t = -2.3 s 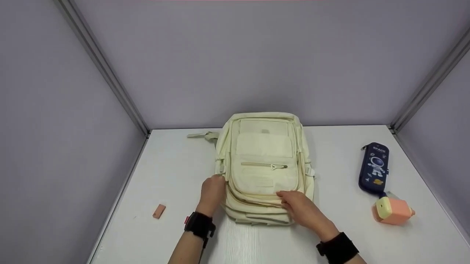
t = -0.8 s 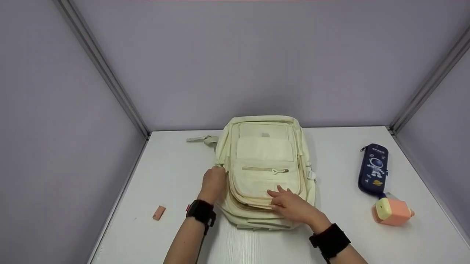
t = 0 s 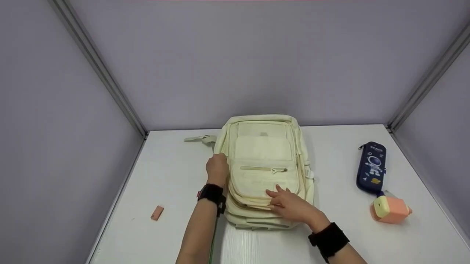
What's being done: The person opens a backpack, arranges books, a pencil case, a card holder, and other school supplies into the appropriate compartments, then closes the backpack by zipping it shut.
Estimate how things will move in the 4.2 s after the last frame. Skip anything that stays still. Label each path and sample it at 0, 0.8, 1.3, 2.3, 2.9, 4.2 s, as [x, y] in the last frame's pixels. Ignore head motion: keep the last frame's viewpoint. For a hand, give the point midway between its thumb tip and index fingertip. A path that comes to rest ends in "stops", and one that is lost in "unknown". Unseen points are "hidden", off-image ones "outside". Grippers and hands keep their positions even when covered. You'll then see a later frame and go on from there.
left hand: [223, 162] [225, 162] [248, 187] [246, 185] [243, 170] [231, 156]
right hand: [273, 213] [268, 195] [275, 196] [278, 193] [294, 168] [319, 155]

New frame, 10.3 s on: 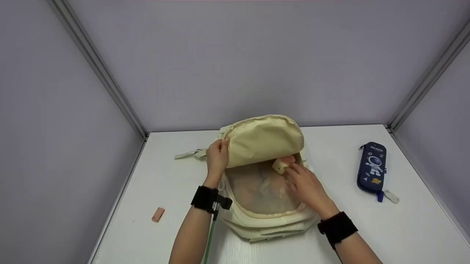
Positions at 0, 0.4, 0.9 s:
right hand: [285, 174] [312, 168] [356, 171]

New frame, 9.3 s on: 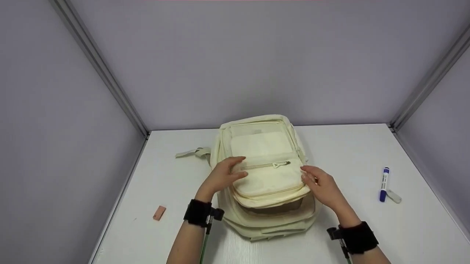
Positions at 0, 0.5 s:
left hand: [246, 166] [257, 180]
right hand: [301, 172] [293, 181]

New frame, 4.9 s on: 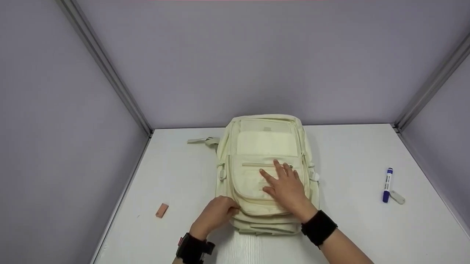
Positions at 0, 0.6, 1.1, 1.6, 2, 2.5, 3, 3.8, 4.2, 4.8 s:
left hand: [239, 213] [254, 221] [253, 208] [254, 212] [252, 203] [251, 198] stops

